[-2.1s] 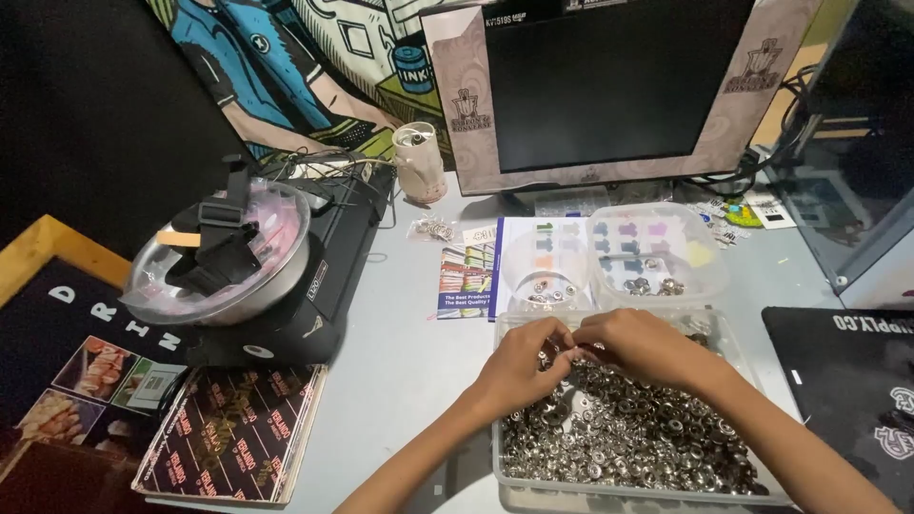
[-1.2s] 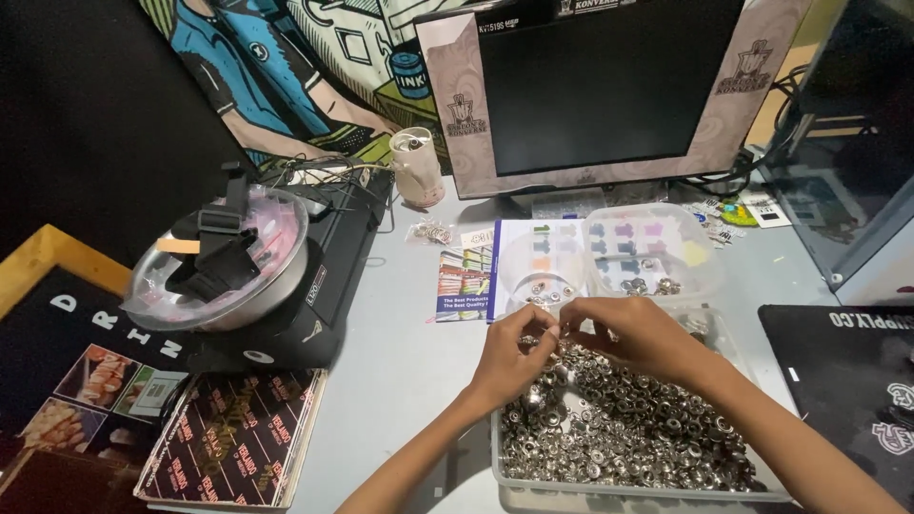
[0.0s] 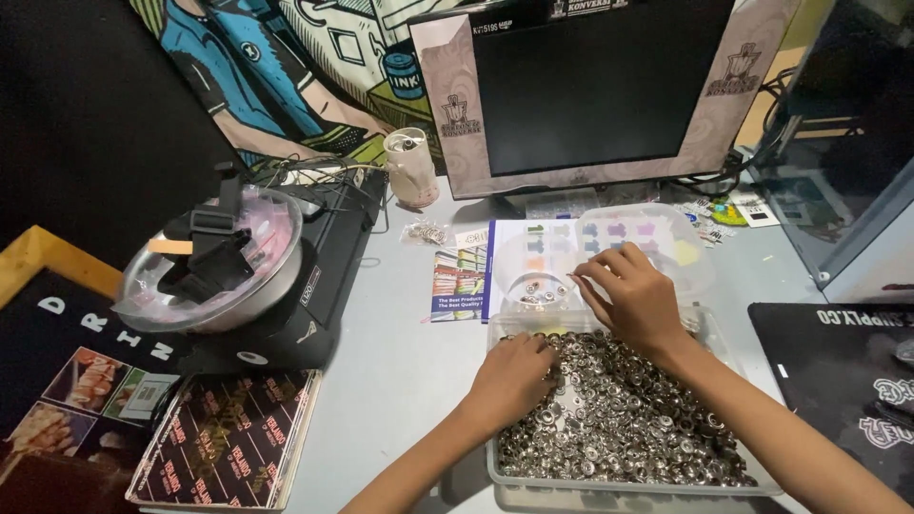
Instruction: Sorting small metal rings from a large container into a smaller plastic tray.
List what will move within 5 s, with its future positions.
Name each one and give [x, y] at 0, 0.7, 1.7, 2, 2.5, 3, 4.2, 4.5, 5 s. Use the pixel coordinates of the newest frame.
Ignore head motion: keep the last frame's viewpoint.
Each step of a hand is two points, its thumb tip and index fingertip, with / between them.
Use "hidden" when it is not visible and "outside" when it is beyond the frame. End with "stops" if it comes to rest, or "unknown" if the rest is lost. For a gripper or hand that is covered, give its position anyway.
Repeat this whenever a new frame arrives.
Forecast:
left hand: [550, 383]/[549, 363] [550, 377]/[560, 370] [551, 389]/[557, 381] [555, 383]/[563, 379] [558, 387]/[563, 375] [552, 381]/[566, 368] [531, 364]/[558, 354] [525, 371]/[560, 347] [565, 394]/[560, 378]
right hand: [573, 279]/[580, 275] [584, 282]/[581, 277] [585, 375]/[578, 377] [591, 369]/[594, 368] [605, 390]/[603, 386] [605, 388]/[600, 384] [574, 371]/[583, 371] [573, 321]/[566, 317] [630, 265]/[632, 258]

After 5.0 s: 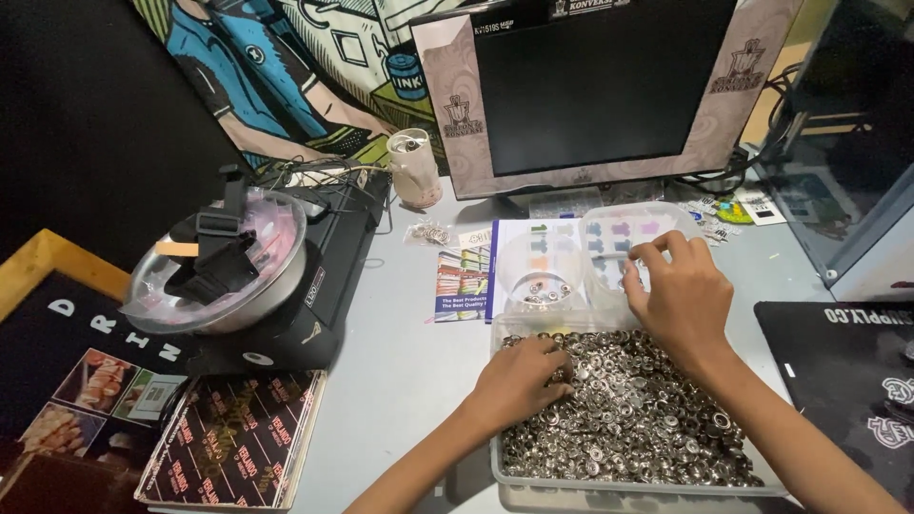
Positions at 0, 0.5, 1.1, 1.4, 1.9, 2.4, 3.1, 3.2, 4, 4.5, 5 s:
left hand: [569, 394]/[564, 378] [540, 373]/[550, 367] [553, 375]/[559, 364] [549, 385]/[561, 364] [541, 378]/[558, 363] [543, 383]/[558, 364] [566, 364]/[565, 349] [565, 356]/[563, 343] [568, 372]/[567, 359] [564, 388]/[569, 372] [562, 385]/[564, 367]
right hand: [635, 264]/[637, 257] [569, 345]/[562, 348] [608, 367]/[602, 358] [606, 350]/[600, 345] [588, 379]/[573, 366] [598, 391]/[584, 372] [578, 361]/[565, 352] [573, 344]/[565, 340] [611, 280]/[608, 272] [594, 307]/[587, 301] [593, 393]/[592, 378]

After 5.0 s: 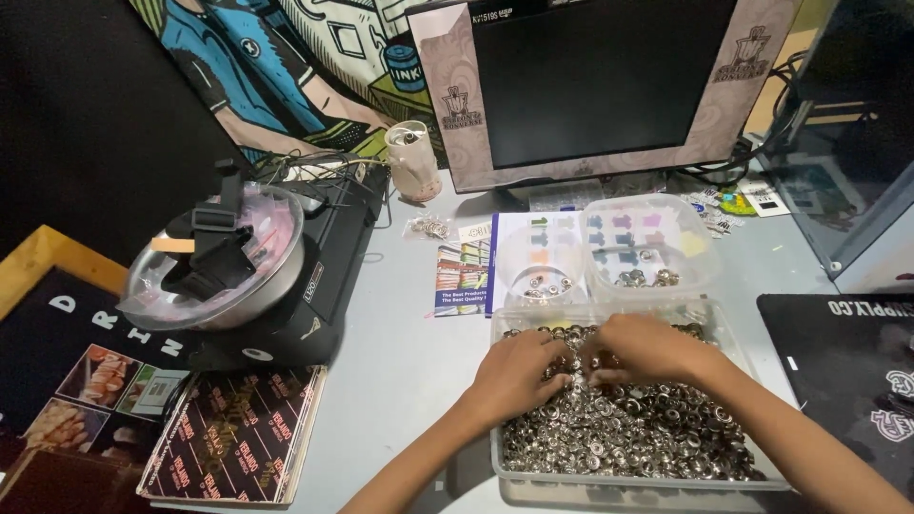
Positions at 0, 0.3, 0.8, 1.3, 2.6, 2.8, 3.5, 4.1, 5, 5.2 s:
left hand: [562, 380]/[564, 361] [562, 364]/[566, 345] [558, 357]/[559, 350] [559, 356]/[558, 351] [536, 369]/[566, 362] [554, 368]/[563, 372] [531, 373]/[568, 363] [579, 413]/[575, 382] [563, 359]/[562, 348] [564, 360]/[564, 355]
right hand: [593, 387]/[592, 372] [581, 359]/[566, 350] [588, 356]/[571, 351] [574, 355]/[566, 345] [623, 379]/[608, 368] [680, 416]/[655, 392] [624, 362]/[588, 357] [591, 369]/[590, 369] [587, 354]/[574, 354] [590, 356]/[571, 351]

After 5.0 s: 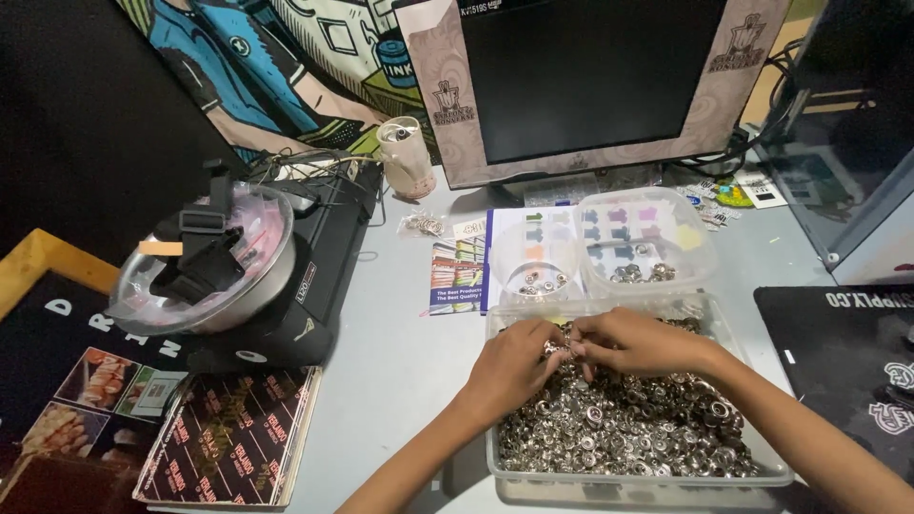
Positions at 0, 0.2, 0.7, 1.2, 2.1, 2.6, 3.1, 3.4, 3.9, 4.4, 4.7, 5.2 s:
left hand: [558, 357]/[557, 346] [558, 357]/[559, 352] [559, 379]/[565, 365] [548, 369]/[560, 362] [586, 401]/[582, 358] [591, 402]/[575, 330] [542, 364]/[550, 350] [547, 353]/[554, 345] [539, 354]/[549, 339] [552, 376]/[565, 362] [554, 373]/[557, 364] [556, 370]/[551, 363]
right hand: [582, 352]/[569, 352] [584, 353]/[566, 348] [612, 273]/[620, 270] [616, 294]/[622, 294] [642, 378]/[637, 380] [580, 357]/[573, 363] [589, 345]/[579, 339] [587, 352]/[576, 340] [588, 349]/[579, 334] [585, 352]/[575, 340] stops

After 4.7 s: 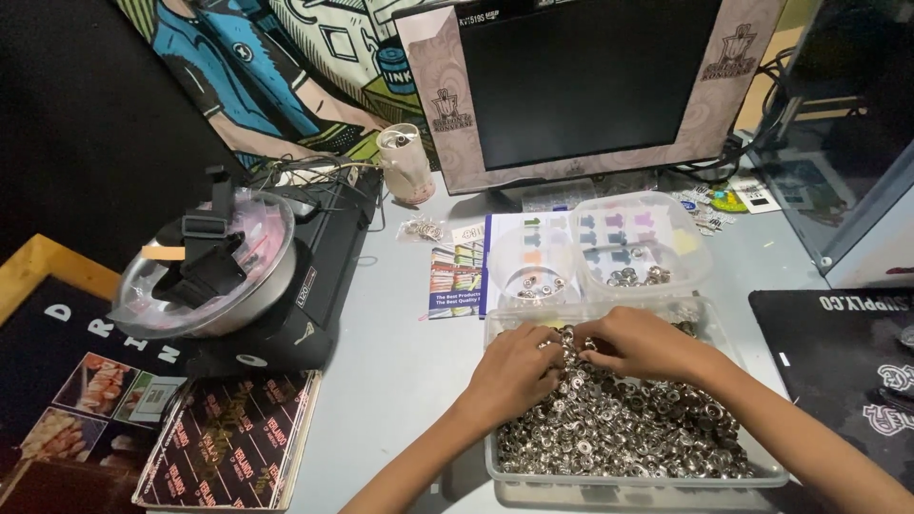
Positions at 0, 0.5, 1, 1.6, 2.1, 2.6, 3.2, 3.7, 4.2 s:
small metal ring: hidden hidden [568, 354] [569, 347] [565, 333] [562, 326] stops
left hand: [552, 376]/[556, 366] [554, 372]/[550, 365] [562, 364]/[559, 346] [569, 357]/[562, 347] [565, 336]/[557, 331] [560, 329]/[552, 323] [565, 334]/[553, 329] [564, 334]/[563, 317] [565, 329]/[563, 321]
right hand: [583, 355]/[573, 347] [583, 355]/[573, 346] [576, 364]/[563, 344] [574, 353]/[568, 349] [576, 337]/[569, 332] [579, 323]/[562, 315] [575, 338]/[560, 331] [573, 334]/[562, 320] [573, 328]/[565, 324]

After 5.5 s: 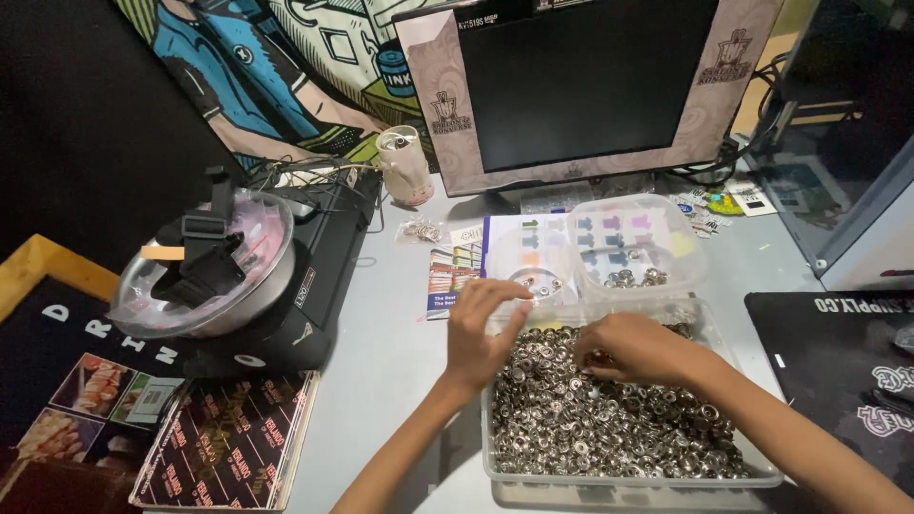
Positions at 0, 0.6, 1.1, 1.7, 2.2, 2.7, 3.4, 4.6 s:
left hand: [528, 304]/[531, 297] [549, 376]/[551, 354] [539, 334]/[542, 314] [533, 333]/[540, 314] [532, 336]/[538, 320] [534, 336]/[538, 320] [540, 333]/[545, 289] [631, 405]/[646, 408]
right hand: [595, 371]/[574, 362] [599, 289]/[599, 285] [602, 284]/[613, 281] [613, 302]/[597, 297] [615, 309]/[593, 300] [616, 313]/[597, 307] [622, 295]/[596, 281] [588, 438]/[578, 431]

